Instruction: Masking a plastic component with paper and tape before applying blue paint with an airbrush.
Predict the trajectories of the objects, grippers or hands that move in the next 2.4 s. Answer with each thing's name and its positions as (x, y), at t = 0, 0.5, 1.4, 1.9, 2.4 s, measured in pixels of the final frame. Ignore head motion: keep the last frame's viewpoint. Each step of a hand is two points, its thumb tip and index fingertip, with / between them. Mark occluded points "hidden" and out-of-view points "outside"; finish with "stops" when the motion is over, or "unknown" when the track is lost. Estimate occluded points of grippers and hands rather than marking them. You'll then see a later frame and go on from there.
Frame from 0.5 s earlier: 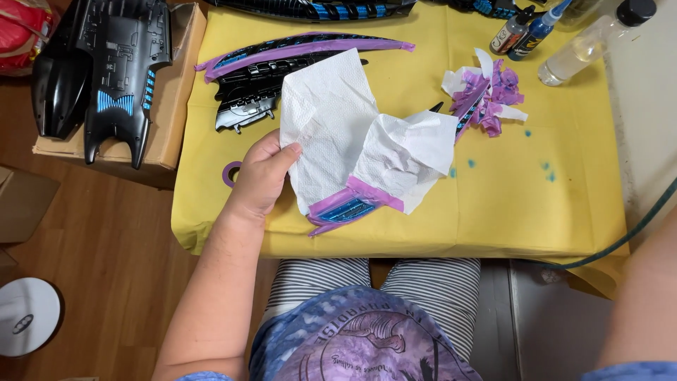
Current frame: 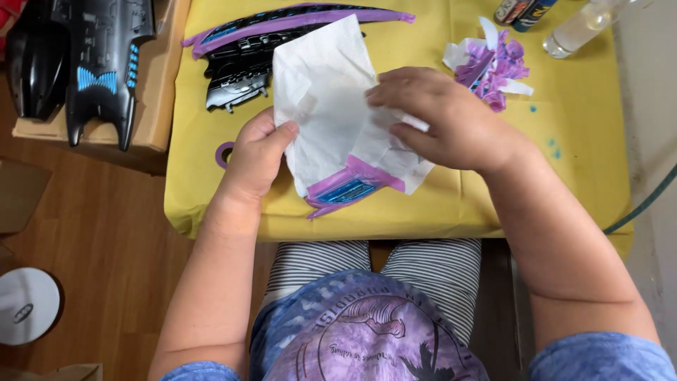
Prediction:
black plastic fin part masked with paper and purple tape: (338, 143) (351, 143) (360, 141) (362, 143) (364, 138)
small paper towel piece with purple tape: (389, 153) (396, 170) (411, 185) (433, 185) (528, 169)
left hand: (294, 122)/(308, 112) (302, 116)/(315, 113) (302, 115)/(315, 113) (302, 116)/(316, 108) (305, 109)/(320, 98)
right hand: (394, 124)/(376, 100) (376, 146)/(382, 152) (431, 196)/(424, 194) (460, 195)/(456, 196) (584, 173)/(593, 175)

